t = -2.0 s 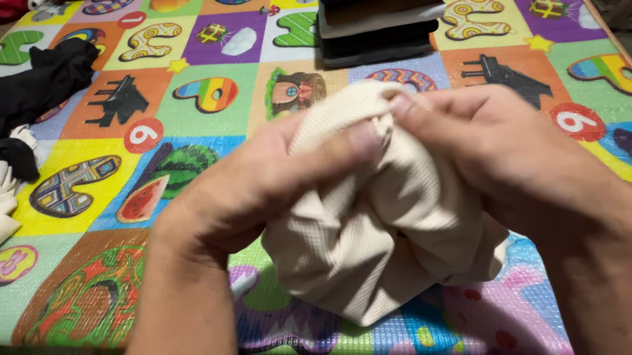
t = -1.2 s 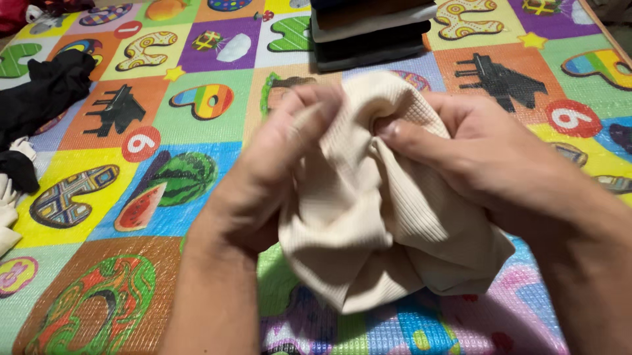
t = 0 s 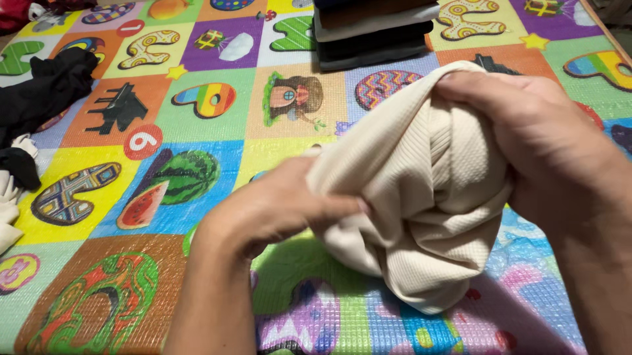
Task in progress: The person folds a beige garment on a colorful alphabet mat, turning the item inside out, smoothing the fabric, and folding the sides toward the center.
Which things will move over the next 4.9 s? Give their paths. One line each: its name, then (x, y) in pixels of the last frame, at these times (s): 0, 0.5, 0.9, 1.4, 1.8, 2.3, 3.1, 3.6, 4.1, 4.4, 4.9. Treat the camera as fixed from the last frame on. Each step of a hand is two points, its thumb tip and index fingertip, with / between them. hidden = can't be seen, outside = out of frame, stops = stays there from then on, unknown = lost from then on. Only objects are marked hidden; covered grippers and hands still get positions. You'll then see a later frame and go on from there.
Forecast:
beige ribbed shirt: (417, 187) (375, 192) (414, 183) (387, 174) (385, 196) (400, 205) (398, 207) (342, 176) (361, 183) (349, 187) (351, 199)
left hand: (364, 208)/(364, 184) (328, 104)/(357, 104) (329, 172)/(327, 141) (272, 133)/(243, 109) (305, 114)/(336, 117) (351, 207)/(336, 179) (374, 209)/(367, 161) (235, 108)/(277, 88) (284, 88)/(335, 83) (247, 98)/(293, 87) (298, 137)/(305, 152)
right hand: (449, 79)/(422, 93) (410, 126)/(402, 79) (453, 94)/(435, 101) (436, 110)/(417, 103) (430, 139)/(453, 73) (447, 88)/(421, 112) (421, 103)/(397, 129) (405, 108)/(397, 113) (379, 118)/(333, 141) (406, 110)/(374, 123) (379, 130)/(370, 115)

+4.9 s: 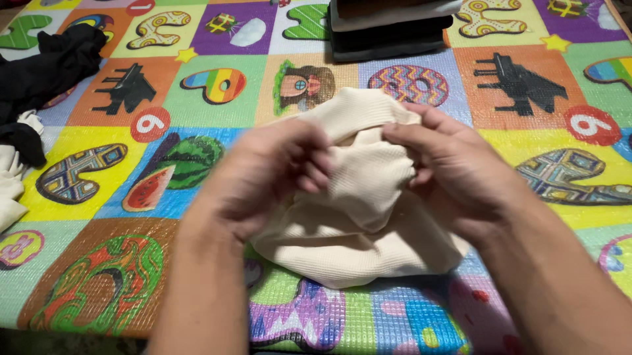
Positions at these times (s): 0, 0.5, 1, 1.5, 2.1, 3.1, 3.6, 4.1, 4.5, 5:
beige ribbed shirt: (360, 197) (360, 194) (346, 194) (370, 179) (336, 199) (348, 184) (356, 208) (355, 188) (352, 202) (346, 181)
left hand: (308, 132)/(314, 147) (324, 135)/(315, 118) (306, 120)/(332, 119) (242, 118)/(266, 115) (295, 138)/(314, 166) (234, 120)/(242, 119) (380, 175)/(374, 161) (309, 111)/(347, 110) (360, 153)/(361, 171) (259, 91)/(277, 75)
right hand: (393, 128)/(383, 111) (381, 107)/(351, 121) (357, 155)/(348, 158) (467, 100)/(433, 112) (339, 148)/(328, 164) (429, 98)/(418, 112) (355, 115)/(358, 131) (389, 126)/(393, 153) (365, 116)/(370, 146) (376, 152)/(355, 170)

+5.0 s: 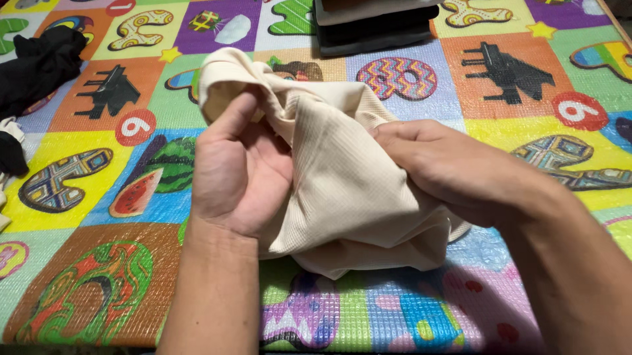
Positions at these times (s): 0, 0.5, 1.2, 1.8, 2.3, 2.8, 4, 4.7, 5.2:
beige ribbed shirt: (341, 177) (331, 182) (333, 184) (338, 194) (330, 184) (336, 193) (343, 194) (343, 180) (295, 202)
left hand: (251, 89)/(268, 72) (316, 89)/(346, 90) (295, 86)/(331, 76) (354, 123)/(369, 111) (316, 91)/(353, 83) (344, 118)/(370, 114) (342, 124)/(361, 116) (287, 148)/(276, 143) (238, 89)/(254, 99)
right hand: (370, 148)/(350, 167) (364, 142)/(350, 104) (367, 134)/(362, 134) (397, 102)/(385, 116) (364, 127)/(336, 139) (393, 125)/(374, 125) (412, 86)/(406, 113) (478, 105)/(454, 118) (340, 136)/(310, 143)

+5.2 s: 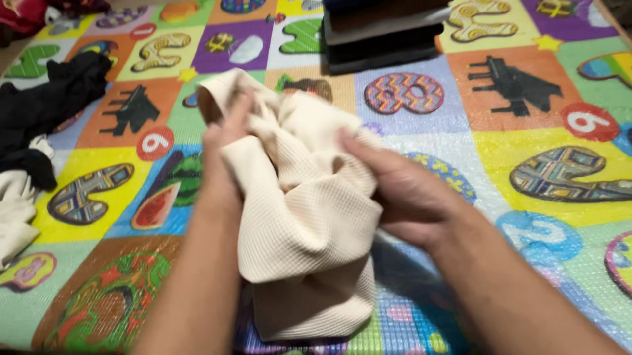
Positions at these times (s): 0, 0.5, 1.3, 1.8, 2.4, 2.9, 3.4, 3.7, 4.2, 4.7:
beige ribbed shirt: (301, 202) (360, 202) (357, 195) (331, 216) (365, 172) (369, 184) (366, 178) (364, 180) (374, 172) (383, 187)
left hand: (246, 90)/(261, 99) (365, 73)/(388, 91) (298, 123)/(318, 134) (270, 194)/(271, 198) (345, 77)/(335, 78) (390, 91)/(387, 85) (295, 130)/(296, 151) (310, 111)/(328, 117) (240, 58)/(310, 72) (294, 108)/(332, 108)
right hand: (346, 137)/(316, 143) (431, 151)/(448, 123) (465, 108)/(455, 133) (390, 162)/(381, 180) (504, 126)/(501, 129) (478, 140)/(477, 147) (412, 140)/(416, 142) (407, 139)/(419, 109) (501, 58)/(478, 61) (470, 89)/(453, 99)

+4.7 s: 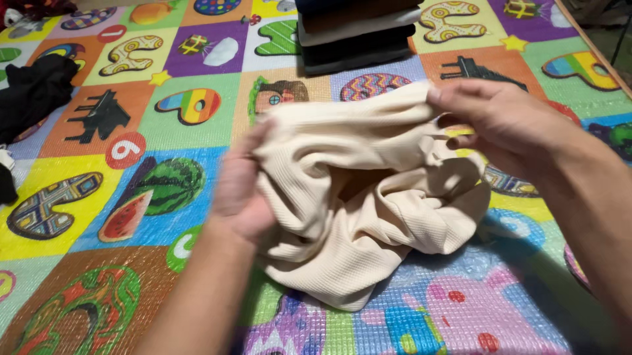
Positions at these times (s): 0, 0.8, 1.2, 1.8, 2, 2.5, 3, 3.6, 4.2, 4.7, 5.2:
beige ribbed shirt: (360, 192) (371, 194) (358, 194) (361, 198) (367, 198) (344, 179) (352, 159) (357, 161) (372, 144) (356, 148) (360, 138)
left hand: (268, 120)/(306, 118) (286, 136)/(322, 132) (237, 143)/(283, 130) (251, 165)/(272, 177) (290, 173)/(306, 188) (182, 86)/(211, 82) (179, 78)/(181, 66) (104, 33)/(122, 25) outside/(33, 2) (23, 51)/(12, 3) (37, 23)/(66, 49)
right hand: (437, 94)/(424, 104) (450, 120)/(455, 151) (408, 138)/(410, 148) (491, 123)/(491, 119) (470, 127)/(481, 92) (412, 78)/(420, 82) (435, 44)/(437, 25) (463, 56)/(478, 41) outside (486, 63)/(476, 28) (532, 36)/(517, 14)

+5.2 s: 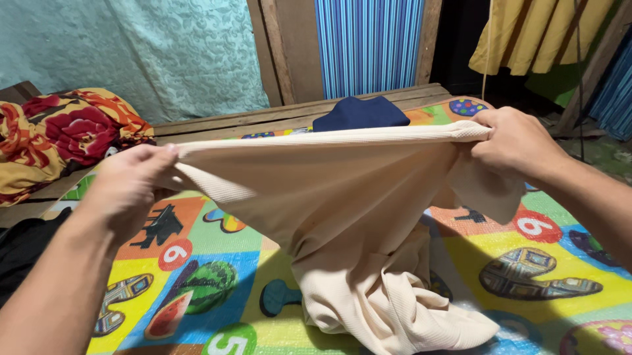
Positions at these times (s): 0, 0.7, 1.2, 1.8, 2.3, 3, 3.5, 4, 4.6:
beige ribbed shirt: (360, 217) (350, 231) (356, 242) (361, 260) (363, 308) (363, 274) (369, 246) stops
left hand: (168, 149)/(177, 161) (147, 166)/(143, 154) (208, 192)/(218, 200) (282, 223)/(285, 238) (259, 273)/(250, 279) (232, 215)/(230, 221) (291, 206)/(268, 192) (294, 193)/(272, 176) (315, 213)/(291, 192)
right hand: (478, 149)/(467, 135) (482, 181)/(467, 161) (467, 168)/(441, 170) (422, 213)/(412, 209) (449, 266)/(436, 267) (426, 219)/(434, 202) (387, 197)/(410, 188) (402, 192)/(415, 165) (403, 209)/(426, 185)

